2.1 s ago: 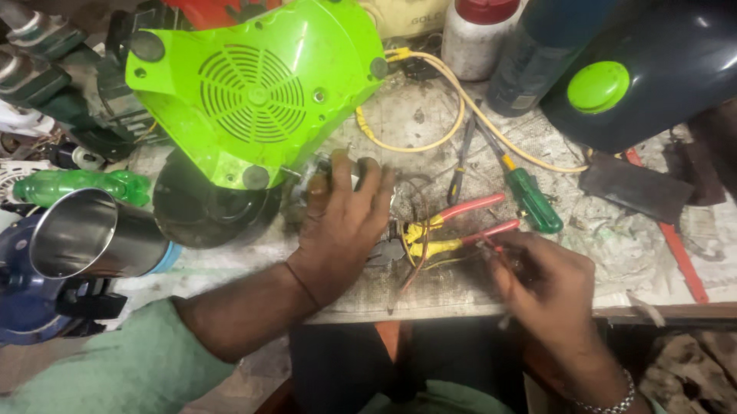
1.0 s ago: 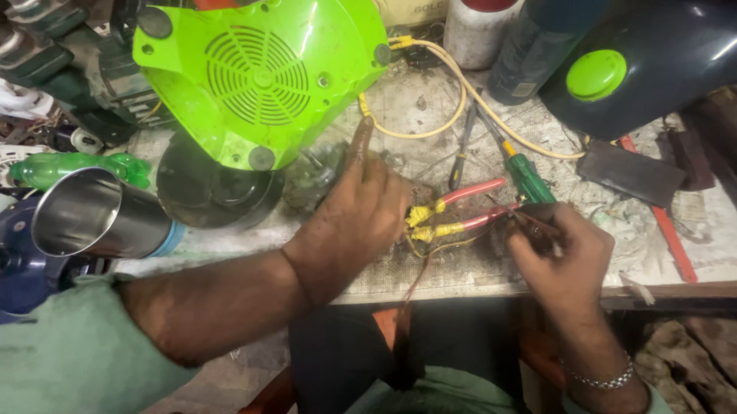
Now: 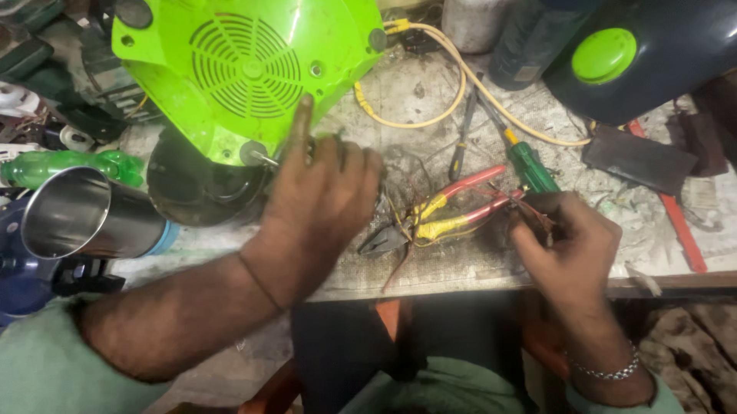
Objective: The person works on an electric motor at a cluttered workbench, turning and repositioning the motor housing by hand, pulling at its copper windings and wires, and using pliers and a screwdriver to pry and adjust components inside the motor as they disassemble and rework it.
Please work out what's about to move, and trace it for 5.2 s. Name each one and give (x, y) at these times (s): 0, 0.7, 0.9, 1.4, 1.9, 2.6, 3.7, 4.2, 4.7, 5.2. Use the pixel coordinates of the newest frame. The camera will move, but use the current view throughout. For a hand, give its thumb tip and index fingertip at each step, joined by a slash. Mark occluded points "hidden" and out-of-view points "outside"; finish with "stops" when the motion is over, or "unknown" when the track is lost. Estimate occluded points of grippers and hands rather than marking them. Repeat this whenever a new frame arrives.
electric motor with wires: (328, 184) (384, 202) (385, 208) (386, 219) (389, 217) (393, 222) (375, 218) (346, 199) (306, 196) (301, 194)
red and yellow pliers: (431, 219) (431, 219) (431, 219) (431, 219) (431, 219) (431, 219) (431, 219) (431, 219) (425, 216) (467, 184)
brown-handled nut driver: (536, 219) (551, 216) (551, 217) (547, 215) (546, 217) (519, 208) (557, 209) (568, 182) (446, 216) (485, 184)
green-handled screwdriver: (526, 163) (526, 163) (526, 163) (526, 163) (526, 163) (526, 163) (526, 163) (526, 163) (526, 163) (555, 137)
left hand: (330, 187)/(345, 157) (408, 242)/(364, 150) (422, 257)/(370, 165) (427, 273)/(366, 172) (429, 262)/(372, 168) (423, 263)/(375, 177) (410, 252)/(359, 176) (384, 236)/(327, 161) (359, 219)/(271, 162) (354, 215)/(261, 173)
right hand: (520, 214)/(528, 204) (531, 208)/(540, 203) (531, 208)/(542, 204) (534, 210)/(542, 201) (536, 209)/(544, 206) (547, 230)/(559, 228) (586, 225)/(577, 217) (579, 195)/(588, 178) (484, 240)/(469, 193) (547, 214)/(551, 181)

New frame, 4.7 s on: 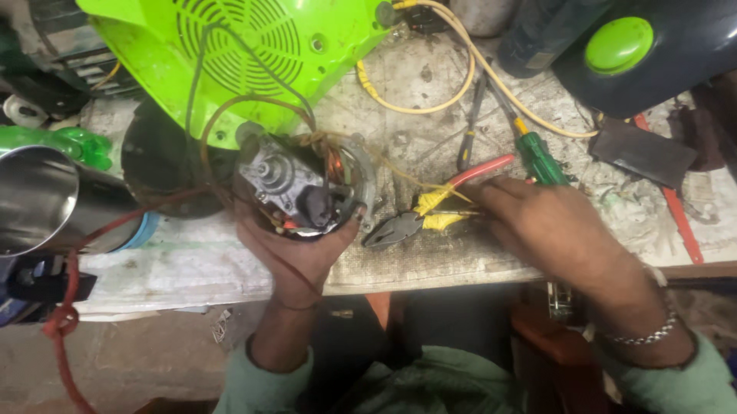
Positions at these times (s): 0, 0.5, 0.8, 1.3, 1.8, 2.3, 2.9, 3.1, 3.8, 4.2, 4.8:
electric motor with wires: (302, 184) (296, 182) (291, 182) (280, 186) (338, 159) (373, 171) (378, 182) (376, 181) (374, 188) (368, 187) (366, 184)
red and yellow pliers: (438, 208) (479, 174) (469, 190) (470, 190) (526, 149) (534, 244) (447, 272) (470, 288) (450, 269) (446, 277) (446, 285)
brown-handled nut driver: (481, 212) (509, 172) (511, 185) (515, 135) (526, 145) stops
green-handled screwdriver: (537, 155) (563, 128) (560, 148) stops
left hand: (358, 210)/(263, 147) (352, 205)/(253, 159) (345, 215)/(243, 168) (342, 210)/(246, 139) (366, 191)/(318, 100) (344, 190)/(361, 140) (350, 208)/(366, 154) (346, 198)/(362, 152) (353, 210)/(354, 165) (345, 223)/(353, 161) (340, 223)/(344, 161)
right hand: (480, 231)/(466, 183) (540, 205)/(545, 172) (514, 219)/(494, 174) (497, 238)/(481, 181) (545, 194)/(550, 156) (526, 284)/(511, 231) (437, 311)/(427, 276) (448, 319)/(445, 265) (442, 316)/(435, 283) (439, 328)/(431, 290) (431, 325)/(419, 289)

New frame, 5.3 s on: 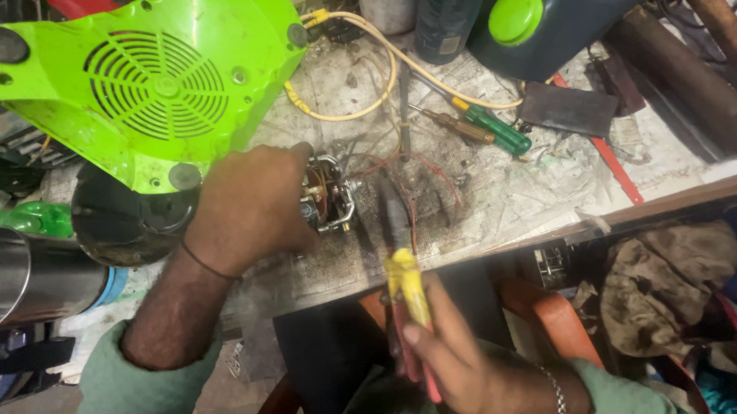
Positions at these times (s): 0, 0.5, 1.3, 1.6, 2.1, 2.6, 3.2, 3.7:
electric motor with wires: (319, 193) (332, 193) (334, 209) (331, 213) (316, 219) (320, 227) stops
red and yellow pliers: (405, 278) (405, 266) (377, 290) (372, 291) (475, 263) (501, 217) stops
green-handled screwdriver: (492, 127) (492, 127) (492, 127) (492, 127) (492, 127) (492, 127) (491, 93) (500, 98)
flat dark rectangular block: (568, 109) (568, 109) (568, 109) (568, 109) (568, 109) (568, 109) (543, 115) (579, 105)
left hand: (301, 234)/(292, 179) (305, 222)/(302, 190) (308, 207)/(305, 194) (309, 214)/(301, 198) (290, 236)/(292, 208) (291, 247)/(296, 209) (290, 246)/(294, 209) (287, 248)/(289, 212)
right hand: (406, 318)/(390, 290) (413, 308)/(394, 284) (387, 332)/(365, 307) (389, 325)/(365, 298) (503, 315)/(494, 258) (517, 173)/(530, 144) (516, 142)/(516, 111) (579, 129)/(576, 92)

